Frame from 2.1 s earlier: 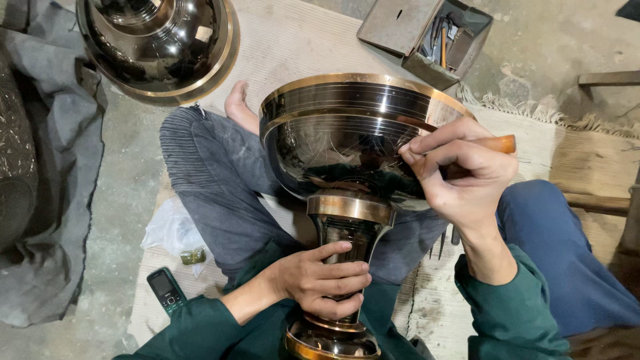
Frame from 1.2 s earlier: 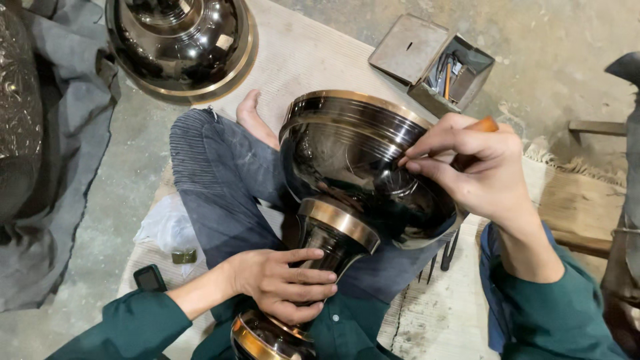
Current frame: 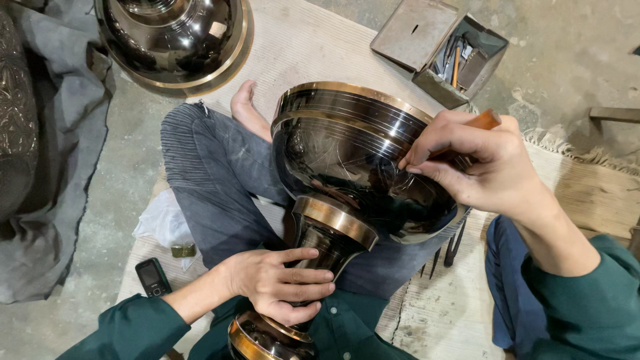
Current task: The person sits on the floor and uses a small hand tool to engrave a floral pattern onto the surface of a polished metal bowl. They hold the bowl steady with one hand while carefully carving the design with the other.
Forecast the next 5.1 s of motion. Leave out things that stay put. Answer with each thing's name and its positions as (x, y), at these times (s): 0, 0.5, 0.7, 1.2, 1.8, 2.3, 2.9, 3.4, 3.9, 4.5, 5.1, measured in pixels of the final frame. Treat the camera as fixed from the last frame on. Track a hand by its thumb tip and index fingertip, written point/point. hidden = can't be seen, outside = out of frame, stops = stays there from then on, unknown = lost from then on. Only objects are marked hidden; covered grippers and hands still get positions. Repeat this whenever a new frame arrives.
black and brass pedestal bowl: (352, 180) (352, 180) (352, 179) (351, 181) (353, 186) (357, 191) (357, 178) (351, 180) (340, 177) (338, 180) (334, 178)
orange-handled engraving tool: (456, 138) (456, 133) (451, 132) (443, 128) (491, 146) (368, 285) (374, 290) (380, 294) (418, 194) (413, 193) (409, 194)
left hand: (313, 305)/(316, 305) (313, 306)/(316, 304) (314, 304)/(316, 305) (312, 306)/(315, 304) (303, 263)/(327, 271) (292, 112)/(295, 96) (303, 101)/(282, 113) (306, 97)/(286, 117) (297, 91)/(296, 107) (299, 93)/(292, 113) (297, 92)/(292, 114)
right hand: (420, 163)/(418, 161) (424, 169)/(423, 165) (431, 170)/(426, 167) (437, 168)/(435, 165) (433, 157)/(447, 130) (345, 301)/(345, 283) (342, 287)/(343, 281) (354, 294)/(361, 272) (386, 162)/(401, 160) (387, 164)/(396, 166) (381, 162)/(387, 166)

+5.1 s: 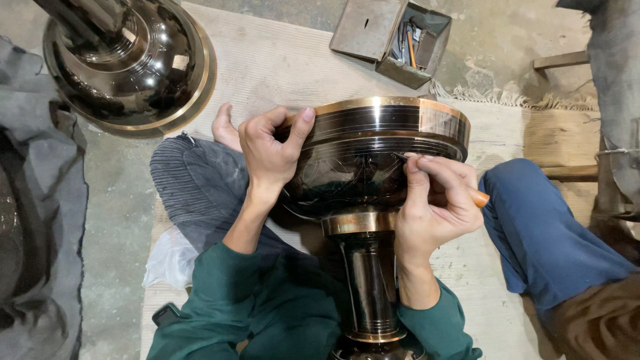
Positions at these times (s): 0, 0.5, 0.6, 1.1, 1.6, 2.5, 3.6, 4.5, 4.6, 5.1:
orange-handled engraving tool: (445, 180) (444, 178) (443, 179) (441, 178) (440, 178) (454, 170) (433, 117) (431, 111) (432, 111) (428, 107)
left hand: (312, 110)/(304, 132) (311, 110)/(298, 136) (311, 109)/(297, 135) (311, 108)/(295, 137) (311, 107)/(296, 135) (318, 111)/(296, 138) (342, 100)/(315, 127) stops
right hand: (409, 157)/(418, 159) (406, 159)/(414, 162) (404, 160)/(412, 163) (400, 163)/(407, 166) (398, 166)/(405, 170) (413, 170)/(420, 169) (400, 142)/(398, 136) (411, 142)/(405, 141) stops

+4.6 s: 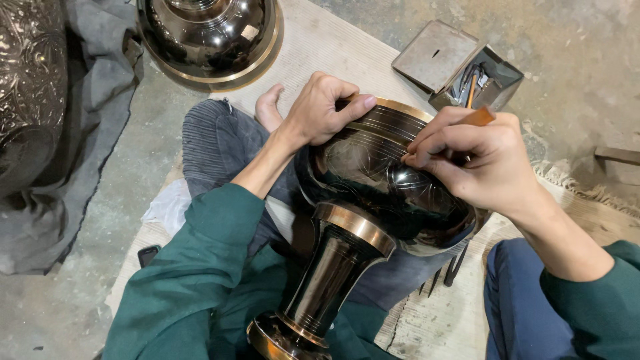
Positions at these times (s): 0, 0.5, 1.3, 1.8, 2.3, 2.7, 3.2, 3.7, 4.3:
black and brass pedestal bowl: (370, 187) (370, 187) (372, 188) (371, 187) (372, 189) (385, 196) (378, 200) (382, 199) (376, 202)
orange-handled engraving tool: (454, 134) (451, 128) (449, 122) (445, 121) (444, 120) (580, 207) (498, 248) (515, 231) (544, 235)
left hand: (374, 99)/(337, 120) (373, 100)/(338, 121) (373, 102)/(336, 119) (373, 101)/(335, 119) (372, 102)/(337, 118) (357, 114)/(342, 103) (316, 249)/(310, 223) (329, 290)/(334, 247) (326, 275)/(332, 263)
right hand: (424, 158)/(418, 155) (422, 157)/(417, 156) (425, 163)/(424, 161) (420, 163)/(420, 160) (423, 164)/(421, 159) (537, 222)/(545, 220) (480, 233)/(481, 223) (490, 215)/(491, 210) (515, 223)/(532, 208)

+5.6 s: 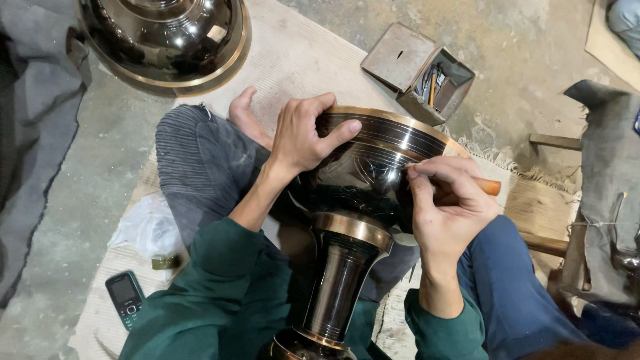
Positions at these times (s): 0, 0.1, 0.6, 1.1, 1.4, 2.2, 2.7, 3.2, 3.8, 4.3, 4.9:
orange-handled engraving tool: (458, 179) (457, 178) (456, 178) (454, 173) (454, 173) (455, 172) (455, 176) (463, 180) (467, 189) (467, 192) (469, 199)
right hand: (413, 169)/(419, 167) (412, 169)/(417, 168) (412, 171)/(413, 175) (412, 172)/(413, 176) (411, 171)/(412, 176) (413, 176)/(412, 177) (416, 179)/(414, 183) (421, 189)/(422, 190) (427, 196)/(426, 199) (430, 199)/(428, 205) (425, 201)/(427, 207)

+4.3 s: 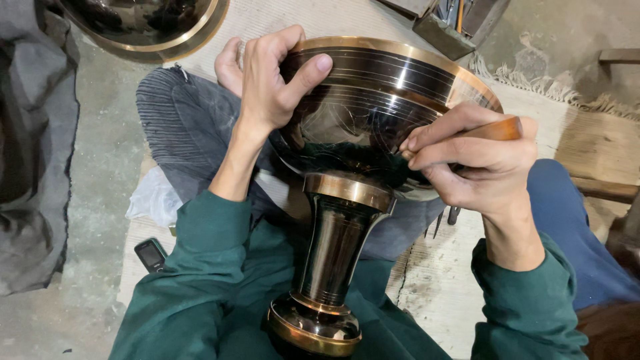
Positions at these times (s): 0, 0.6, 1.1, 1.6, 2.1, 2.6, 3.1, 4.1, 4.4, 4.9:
black and brass pedestal bowl: (362, 144) (364, 146) (364, 146) (364, 146) (367, 152) (372, 156) stops
orange-handled engraving tool: (472, 135) (475, 144) (475, 152) (478, 159) (512, 172) (491, 182) (489, 181) (473, 191) (470, 194) (466, 196)
left hand: (328, 62)/(290, 73) (331, 64)/(292, 70) (329, 65)/(295, 68) (329, 63)/(289, 71) (325, 62)/(295, 65) (329, 53)/(299, 65) stops
right hand: (424, 148)/(417, 156) (418, 150)/(416, 160) (422, 158)/(419, 163) (424, 163)/(421, 171) (477, 163)/(490, 169) (459, 160)/(469, 167) (455, 153)/(465, 162) (445, 160)/(449, 176) (446, 163)/(448, 178) (445, 165)/(445, 181)

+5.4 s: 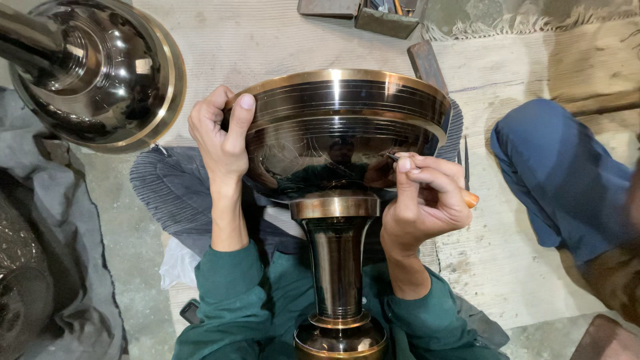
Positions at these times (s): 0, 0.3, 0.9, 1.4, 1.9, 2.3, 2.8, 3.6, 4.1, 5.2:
orange-handled engraving tool: (436, 180) (432, 186) (424, 191) (420, 193) (416, 196) (415, 196) (411, 197) (409, 200) (404, 200) (421, 153)
right hand: (405, 158)/(410, 173) (400, 161)/(404, 178) (392, 167)/(394, 183) (387, 169)/(390, 186) (387, 174)/(388, 189) (383, 175)/(387, 190) (379, 173)/(383, 189) (377, 175)/(380, 189) (371, 176)/(374, 191) (372, 132)/(380, 137)

